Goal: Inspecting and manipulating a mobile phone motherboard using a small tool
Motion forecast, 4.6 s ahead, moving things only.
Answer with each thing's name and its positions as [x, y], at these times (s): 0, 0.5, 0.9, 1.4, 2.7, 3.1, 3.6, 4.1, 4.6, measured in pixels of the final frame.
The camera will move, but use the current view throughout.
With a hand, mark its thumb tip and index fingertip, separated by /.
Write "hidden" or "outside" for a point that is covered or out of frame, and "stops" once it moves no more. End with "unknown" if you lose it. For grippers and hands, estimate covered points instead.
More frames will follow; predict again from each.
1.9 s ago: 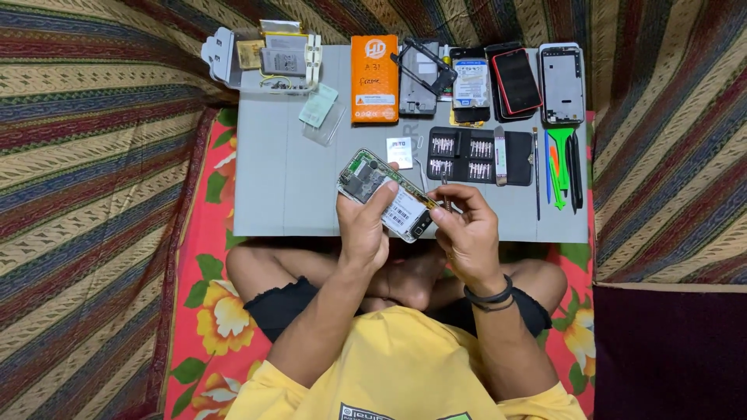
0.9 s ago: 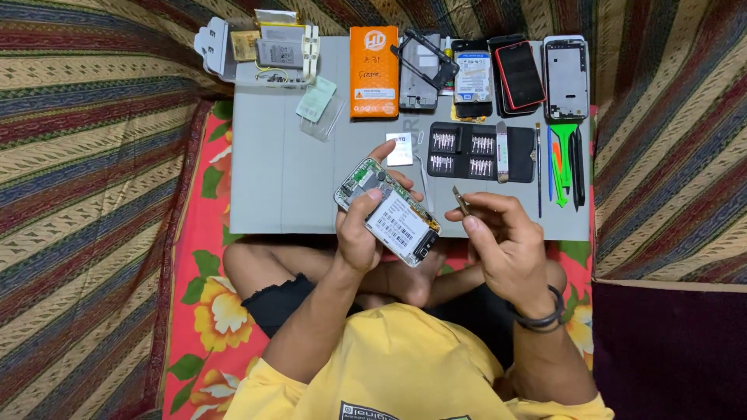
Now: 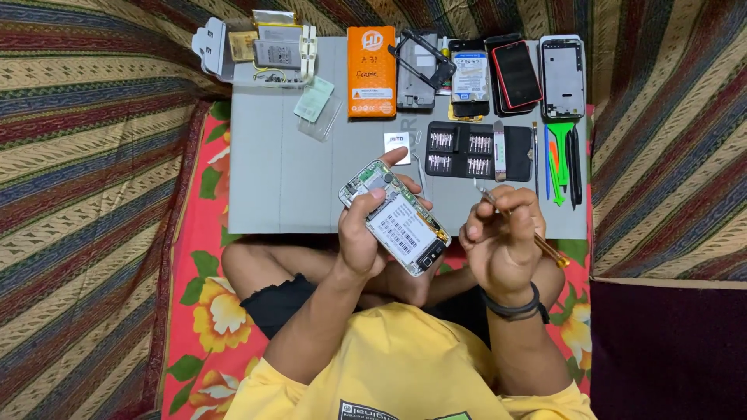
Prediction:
opened phone with exposed motherboard: [394, 218] [398, 222] [412, 238] [414, 245] [414, 240] [414, 241] [397, 229] stops
copper precision screwdriver: [525, 231] [502, 243] [494, 242] [506, 229] [499, 208] [498, 213] [490, 249] [477, 248] [471, 244]
left hand: [379, 195]/[397, 148] [390, 196]/[411, 155] [422, 227]/[438, 190] [425, 237]/[440, 195] [423, 232]/[441, 197] [424, 234]/[444, 199] [371, 184]/[418, 177] stops
right hand: [524, 207]/[505, 205] [474, 222]/[471, 216] [454, 223]/[464, 219] [468, 206]/[464, 214] [459, 203]/[458, 196] [450, 212]/[454, 205] [433, 229]/[440, 223] [427, 225]/[428, 220] [424, 221]/[423, 217]

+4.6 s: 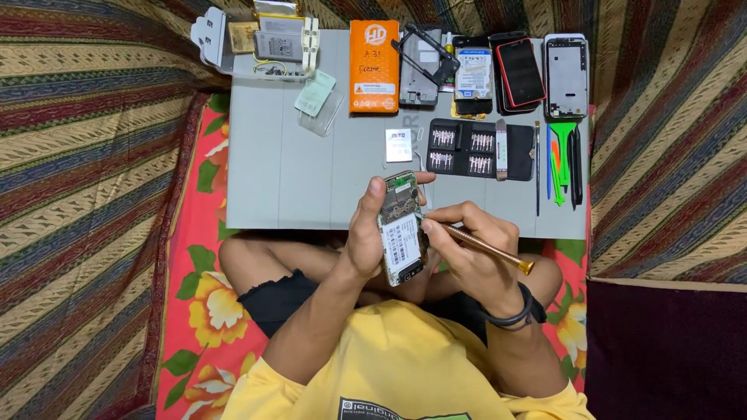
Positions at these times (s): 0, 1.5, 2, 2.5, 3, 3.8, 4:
copper precision screwdriver: [476, 243] [466, 256] [467, 258] [466, 261] [465, 265] stops
right hand: [428, 219]/[427, 215] [421, 224]/[421, 222] [419, 227]/[422, 224] [420, 231]/[420, 229] [418, 233]/[417, 232] [419, 238]/[417, 238] [418, 240]/[417, 238]

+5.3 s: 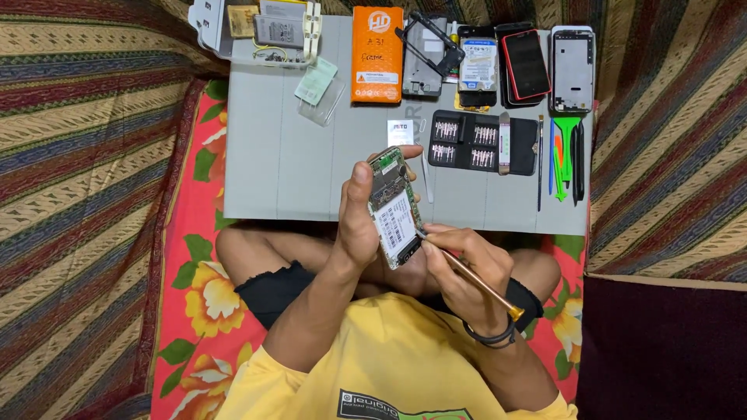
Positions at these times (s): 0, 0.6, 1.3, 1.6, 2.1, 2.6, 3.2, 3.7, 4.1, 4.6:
copper precision screwdriver: [470, 274] [462, 284] [459, 276] [459, 277] [467, 266] [469, 262] [476, 262] [482, 263] [482, 254] [471, 243]
left hand: [360, 168]/[411, 150] [361, 169]/[411, 149] [354, 167]/[402, 147] [352, 166]/[401, 146] [352, 166]/[402, 147] [353, 169]/[404, 149] [351, 168]/[402, 148] [356, 164]/[416, 151] [366, 159]/[421, 151] [379, 165]/[425, 160]
right hand: [426, 238]/[427, 238] [420, 240]/[423, 238] [418, 234]/[421, 233] [418, 236]/[421, 235] [424, 232]/[425, 230] [423, 234]/[422, 232] [428, 235]/[426, 233] [436, 227]/[441, 229] [444, 217]/[445, 218] [434, 211]/[435, 207]

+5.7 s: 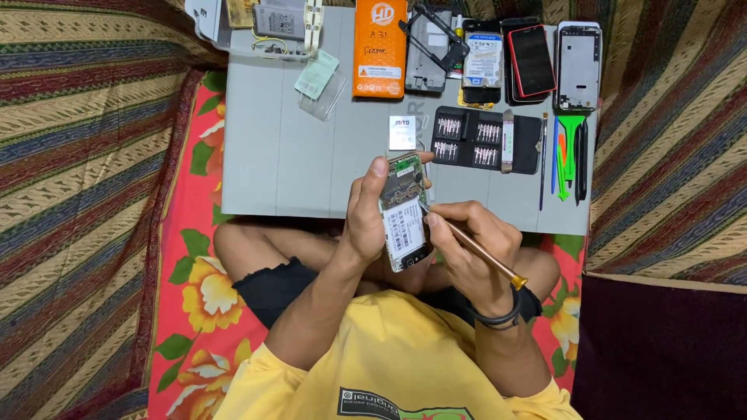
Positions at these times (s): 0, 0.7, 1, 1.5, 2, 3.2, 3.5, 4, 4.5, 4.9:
opened phone with exposed motherboard: [405, 212] [405, 213] [407, 212] [407, 211] [408, 211] [418, 195] [417, 196] [417, 196] [408, 183] [381, 176]
copper precision screwdriver: [473, 245] [474, 253] [477, 254] [478, 257] [477, 258] [487, 242] [491, 240] [493, 239] [521, 249] [497, 212]
left hand: [379, 160]/[426, 156] [380, 163]/[427, 158] [382, 161]/[430, 156] [383, 161]/[430, 155] [385, 160]/[429, 154] [427, 195]/[421, 171] [426, 196]/[421, 171] [421, 194]/[421, 171] [409, 187]/[408, 162] [378, 177]/[373, 156]
right hand: [433, 211]/[432, 209] [436, 217]/[433, 214] [435, 217]/[434, 215] [432, 218]/[432, 219] [431, 223]/[432, 223] [440, 226]/[455, 209] [447, 222]/[453, 211] [451, 220]/[453, 208] [500, 218]/[480, 206] [490, 192]/[496, 177]

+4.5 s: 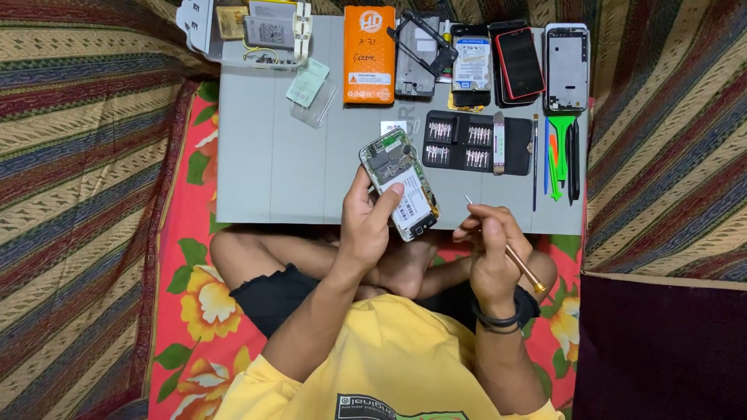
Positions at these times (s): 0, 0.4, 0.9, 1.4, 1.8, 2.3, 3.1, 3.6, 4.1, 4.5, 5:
opened phone with exposed motherboard: [399, 186] [373, 180] [375, 185] [389, 191] [411, 193] [418, 197] [415, 196] [412, 204] [424, 211] [430, 214] [440, 222]
copper precision screwdriver: [507, 246] [483, 211] [502, 153] [512, 144] stops
left hand: [400, 190]/[398, 166] [370, 181]/[365, 161] [372, 185]/[367, 165] [385, 189]/[382, 165] [411, 197]/[410, 176] [421, 200]/[417, 177] [418, 202]/[408, 166] [413, 200]/[377, 143] [419, 203]/[399, 156] [429, 208]/[411, 160] [451, 218]/[450, 176]
right hand: [492, 217]/[472, 207] [481, 193]/[487, 178] [516, 127]/[511, 128] [512, 145]/[507, 127] [432, 220]/[447, 196] [440, 209]/[446, 206] [429, 203]/[434, 199] [464, 210]/[429, 205] [451, 215]/[425, 202] [465, 216]/[420, 202] [467, 229]/[440, 195]

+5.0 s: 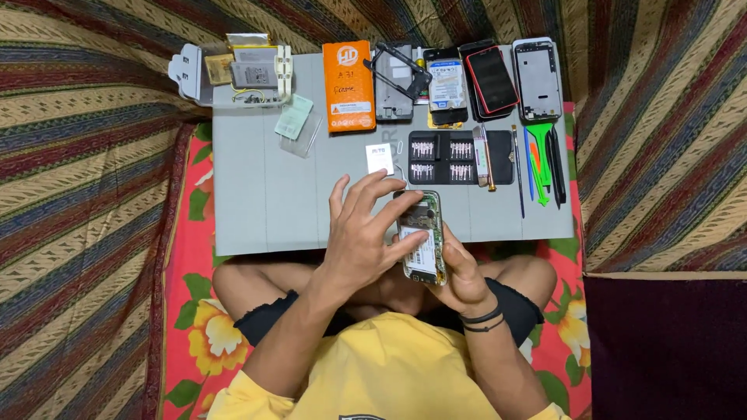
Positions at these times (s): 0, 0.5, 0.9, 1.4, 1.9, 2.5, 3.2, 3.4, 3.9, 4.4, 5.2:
opened phone with exposed motherboard: [420, 238] [420, 237] [418, 235] [419, 237] [422, 240] [425, 242] [424, 236] [421, 230] [414, 224] stops
left hand: [429, 234]/[423, 195] [423, 227]/[415, 192] [419, 227]/[413, 189] [416, 226]/[415, 188] [414, 224]/[412, 183] [413, 231]/[412, 185] [414, 225]/[410, 180] [407, 218]/[406, 171] [403, 211]/[403, 171] [405, 207]/[401, 167] [406, 210]/[405, 174]
right hand: [448, 243]/[420, 213] [443, 239]/[423, 230] [442, 237]/[417, 220] [437, 242]/[417, 230] [441, 248]/[423, 232] [451, 250]/[422, 239] [452, 244]/[420, 228] [449, 234]/[416, 220] [446, 224]/[411, 219] [453, 212]/[411, 218] [452, 208]/[403, 230]

